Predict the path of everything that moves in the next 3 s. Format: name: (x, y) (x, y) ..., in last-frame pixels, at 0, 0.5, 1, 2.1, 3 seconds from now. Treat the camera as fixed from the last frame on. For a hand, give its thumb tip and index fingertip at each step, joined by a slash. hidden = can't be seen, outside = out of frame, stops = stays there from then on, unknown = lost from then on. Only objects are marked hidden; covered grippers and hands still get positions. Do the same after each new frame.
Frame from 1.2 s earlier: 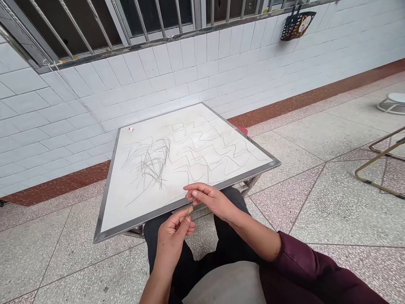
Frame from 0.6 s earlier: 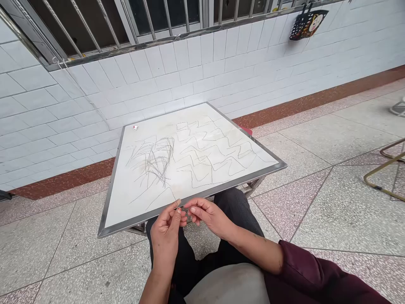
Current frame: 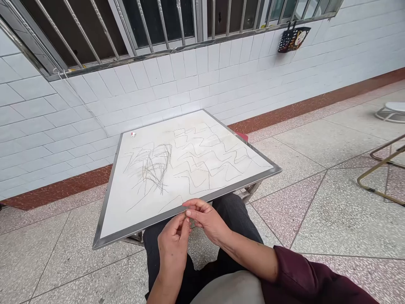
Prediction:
thin wire strand: (185, 212) (186, 211) (182, 217) (182, 212) (184, 198)
left hand: (188, 220)/(189, 213) (174, 213)/(169, 200) (171, 206)/(171, 194) (166, 205)/(163, 193) (180, 193)/(177, 187)
right hand: (186, 213)/(185, 208) (195, 208)/(194, 208) (187, 217)/(187, 217) (196, 209)/(192, 209) (193, 197)/(190, 196)

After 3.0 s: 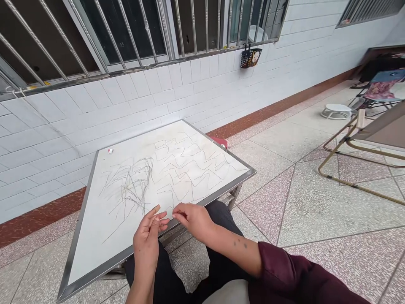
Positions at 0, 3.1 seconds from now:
thin wire strand: (166, 219) (181, 227)
left hand: (160, 214)/(158, 206) (155, 228)/(159, 225)
right hand: (175, 215)/(173, 214) (210, 226)/(207, 230)

